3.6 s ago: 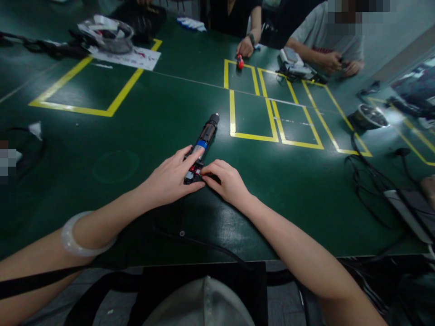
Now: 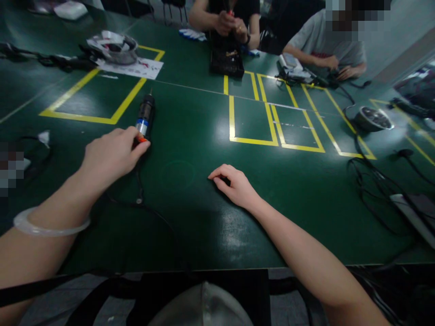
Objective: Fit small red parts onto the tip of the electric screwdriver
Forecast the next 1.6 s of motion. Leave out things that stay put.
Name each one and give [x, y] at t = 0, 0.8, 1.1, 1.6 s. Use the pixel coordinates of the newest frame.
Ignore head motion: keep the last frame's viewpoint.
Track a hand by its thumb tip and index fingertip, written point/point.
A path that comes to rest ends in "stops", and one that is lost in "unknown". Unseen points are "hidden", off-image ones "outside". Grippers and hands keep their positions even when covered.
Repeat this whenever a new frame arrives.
black and blue electric screwdriver: [143, 124] [211, 151] stops
small red part: [141, 139] [209, 180] [212, 176] [212, 178]
left hand: [153, 142]/[139, 141] [207, 181]/[208, 179] [210, 184]/[212, 166] [210, 184]/[210, 156]
right hand: [215, 178]/[210, 181] [206, 184]/[211, 180] [213, 181]/[215, 179] [215, 184]/[210, 181]

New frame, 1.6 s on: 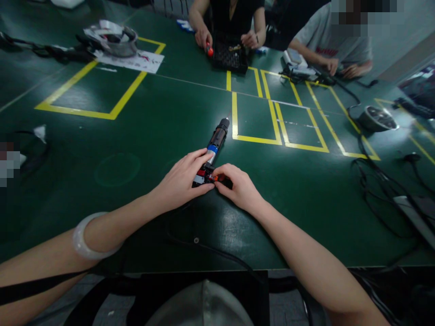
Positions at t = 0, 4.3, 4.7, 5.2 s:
black and blue electric screwdriver: [213, 149] [86, 102] [150, 122] [213, 153]
small red part: [215, 177] [90, 120] [155, 143] [205, 179]
left hand: [213, 183]/[213, 155] [102, 125]/[82, 121] [162, 144]/[144, 136] [208, 179]/[206, 174]

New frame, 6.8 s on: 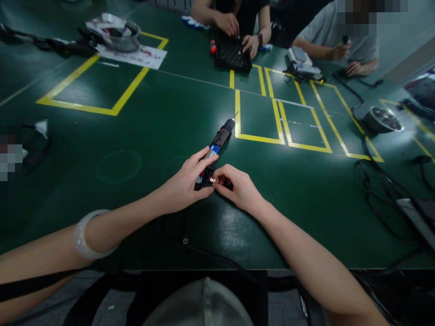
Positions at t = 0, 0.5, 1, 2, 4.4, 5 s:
black and blue electric screwdriver: [215, 149] [216, 150] [215, 150] [203, 143] [106, 99] [194, 134]
small red part: [215, 180] [213, 180] [212, 178] [189, 166] [102, 114] [186, 159]
left hand: [213, 188]/[217, 157] [213, 188]/[217, 158] [213, 187]/[217, 158] [199, 171]/[201, 161] [121, 117]/[102, 117] [192, 162]/[186, 160]
right hand: [215, 185]/[215, 184] [214, 184]/[209, 181] [212, 180]/[207, 179] [223, 179]/[215, 171] [222, 179]/[215, 178] [222, 178]/[214, 175]

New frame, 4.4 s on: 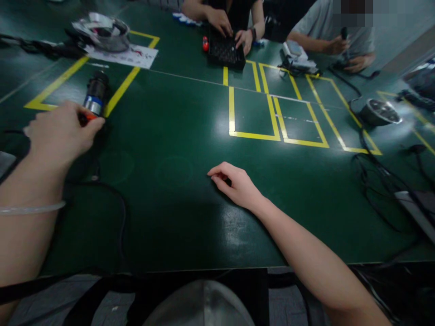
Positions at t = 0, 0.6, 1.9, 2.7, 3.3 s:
black and blue electric screwdriver: [94, 101] [185, 133] [205, 147] stops
small red part: [90, 117] [178, 159] [214, 178] [204, 178] [201, 175]
left hand: [110, 119]/[91, 119] [184, 162]/[178, 160] [204, 185]/[207, 164] [198, 183]/[206, 154] [205, 183]/[208, 158]
right hand: [216, 179]/[208, 178] [215, 177]/[207, 175] [209, 183]/[210, 179] [208, 181]/[202, 183] [209, 179]/[199, 178]

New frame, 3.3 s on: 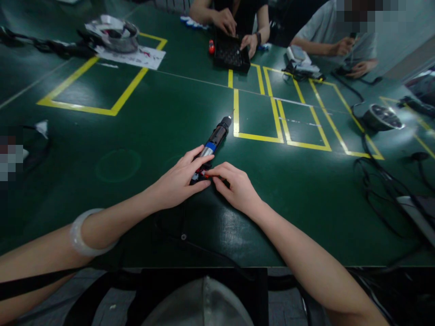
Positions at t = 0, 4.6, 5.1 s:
black and blue electric screwdriver: [211, 147] [72, 100] [72, 100]
small red part: [207, 174] [88, 122] [88, 122]
right hand: [214, 178]/[204, 177] [224, 177]/[214, 174] [223, 177]/[214, 173]

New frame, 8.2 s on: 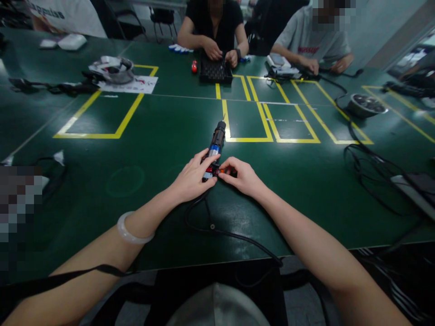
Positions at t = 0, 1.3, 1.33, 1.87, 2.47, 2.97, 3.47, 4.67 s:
black and blue electric screwdriver: [215, 149] [216, 149] [216, 149] [213, 148] [175, 139] [114, 121] [111, 121] [204, 147]
small red part: [226, 171] [217, 172] [217, 171] [215, 170] [174, 159] [147, 149] [119, 139] [214, 175]
left hand: [215, 178]/[218, 157] [219, 177]/[219, 157] [219, 177]/[219, 157] [217, 171]/[216, 153] [182, 160]/[179, 146] [131, 137]/[116, 124] [144, 144]/[115, 131] [215, 175]/[213, 172]

